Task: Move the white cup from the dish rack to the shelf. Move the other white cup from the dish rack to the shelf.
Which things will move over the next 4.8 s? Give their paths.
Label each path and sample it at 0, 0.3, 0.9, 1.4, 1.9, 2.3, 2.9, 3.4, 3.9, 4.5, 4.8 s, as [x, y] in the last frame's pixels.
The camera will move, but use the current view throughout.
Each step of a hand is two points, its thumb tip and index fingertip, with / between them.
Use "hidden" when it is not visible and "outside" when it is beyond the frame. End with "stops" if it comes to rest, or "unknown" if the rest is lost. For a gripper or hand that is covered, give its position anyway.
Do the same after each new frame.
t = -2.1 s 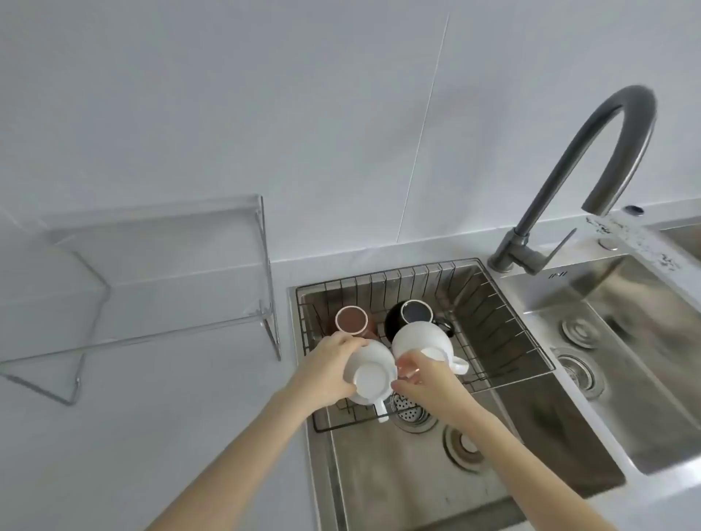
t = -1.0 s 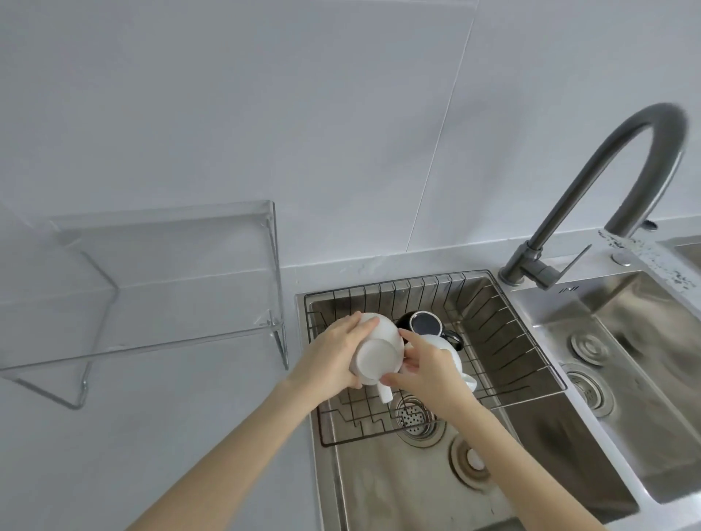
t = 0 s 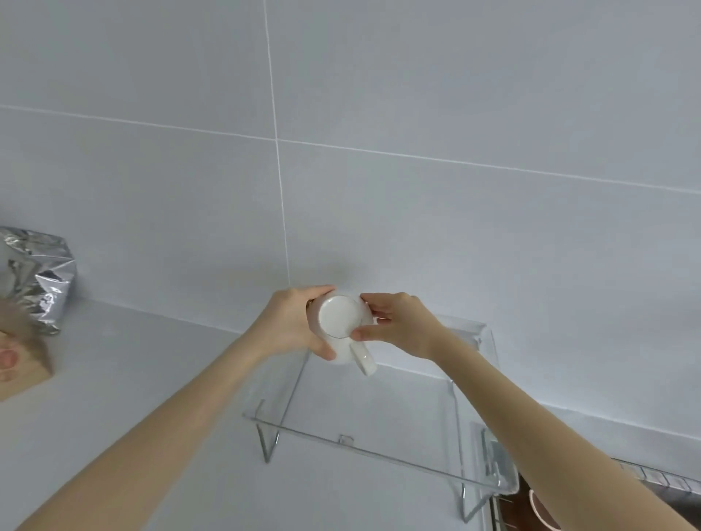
small white cup: [341, 326] [329, 318] stops
large white cup: outside outside outside outside outside outside outside [482, 397] [323, 374] [303, 384] [302, 383]
left hand: [336, 361]/[334, 289] [325, 345]/[331, 295] [327, 339]/[334, 303] [465, 357]/[465, 295] outside outside outside/[664, 523] [483, 462]/[498, 357] [291, 414]/[329, 341] [272, 406]/[318, 356] [269, 413]/[315, 364]
right hand: [352, 337]/[360, 324] [337, 320]/[344, 315] [337, 312]/[341, 312] [482, 302]/[466, 283] outside outside outside [528, 477]/[531, 384] [330, 409]/[352, 377] [308, 382]/[332, 384] [312, 377]/[332, 376]

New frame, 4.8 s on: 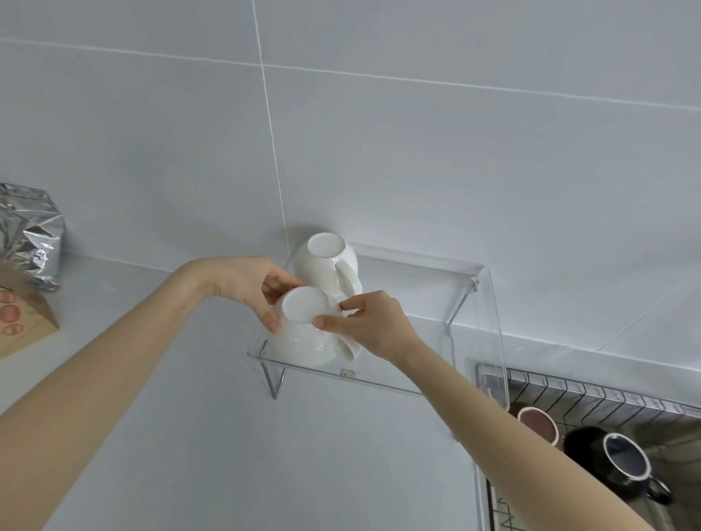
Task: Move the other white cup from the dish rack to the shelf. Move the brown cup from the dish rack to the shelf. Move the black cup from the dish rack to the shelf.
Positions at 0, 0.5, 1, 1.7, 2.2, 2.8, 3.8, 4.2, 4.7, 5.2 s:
brown cup: [535, 426] [535, 426] [545, 436] [552, 440] [595, 353] [440, 294] [434, 285] stops
left hand: [274, 351]/[317, 306] [580, 449]/[585, 399] [549, 475]/[537, 398] [549, 469]/[542, 400] [606, 395]/[587, 328] [453, 319]/[444, 279] [444, 301]/[428, 272] [590, 345]/[581, 267] [636, 498]/[613, 428] [624, 502]/[599, 424]
right hand: [314, 318]/[334, 318] [585, 367]/[575, 364] [560, 471]/[567, 431] [563, 469]/[570, 430] [619, 389]/[619, 344] [463, 311]/[457, 284] [456, 295]/[446, 268] [589, 322]/[580, 299] [653, 501]/[651, 443] [634, 499]/[629, 438]

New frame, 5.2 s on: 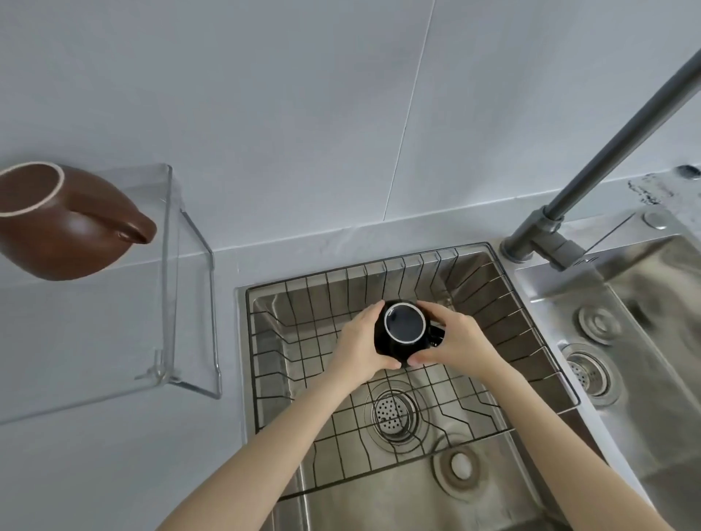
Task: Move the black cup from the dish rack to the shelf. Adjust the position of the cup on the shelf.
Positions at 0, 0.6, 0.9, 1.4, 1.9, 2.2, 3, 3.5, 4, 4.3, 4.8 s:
brown cup: [61, 221] [61, 221] [61, 221] [61, 221] [61, 221] [61, 221] [61, 221] [51, 220] [52, 219] [46, 219] outside
black cup: [402, 332] [303, 267] [102, 283] [30, 331] [39, 331] [18, 340] [8, 345] outside stops
left hand: [404, 369]/[384, 300] [287, 354]/[261, 219] [25, 403]/[16, 236] outside outside outside outside [1, 234]/[1, 173] [24, 226]/[20, 219] [21, 226]/[21, 210] outside
right hand: [409, 364]/[407, 304] [313, 344]/[293, 262] [13, 402]/[42, 264] outside outside/[9, 282] [137, 340]/[102, 330] [123, 318]/[107, 300] [106, 227]/[107, 214] [132, 205]/[113, 192] [131, 206]/[111, 192] outside

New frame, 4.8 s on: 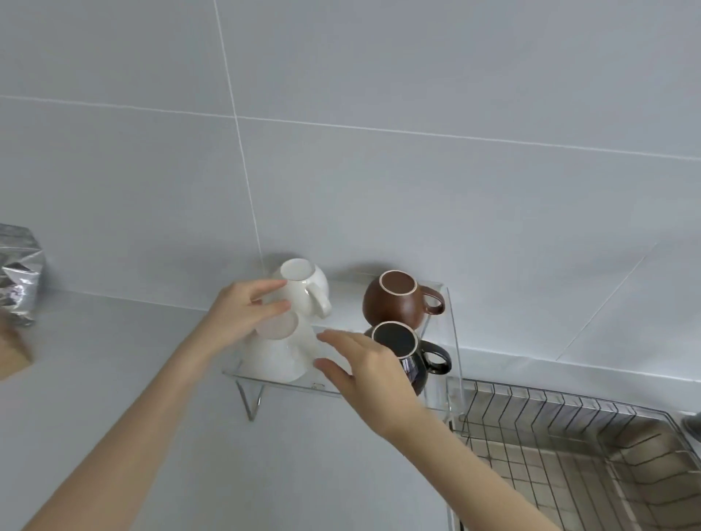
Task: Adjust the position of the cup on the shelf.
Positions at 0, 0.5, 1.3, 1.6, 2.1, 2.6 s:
left hand: [300, 305]/[289, 281] [283, 336]/[289, 322] [283, 343]/[285, 323] [292, 276]/[284, 256] [296, 283]/[291, 273] [300, 283]/[283, 280]
right hand: [315, 358]/[318, 336] [326, 338]/[330, 352] [316, 338]/[323, 339] [318, 298]/[331, 299] [334, 290]/[334, 291] [332, 286]/[332, 284]

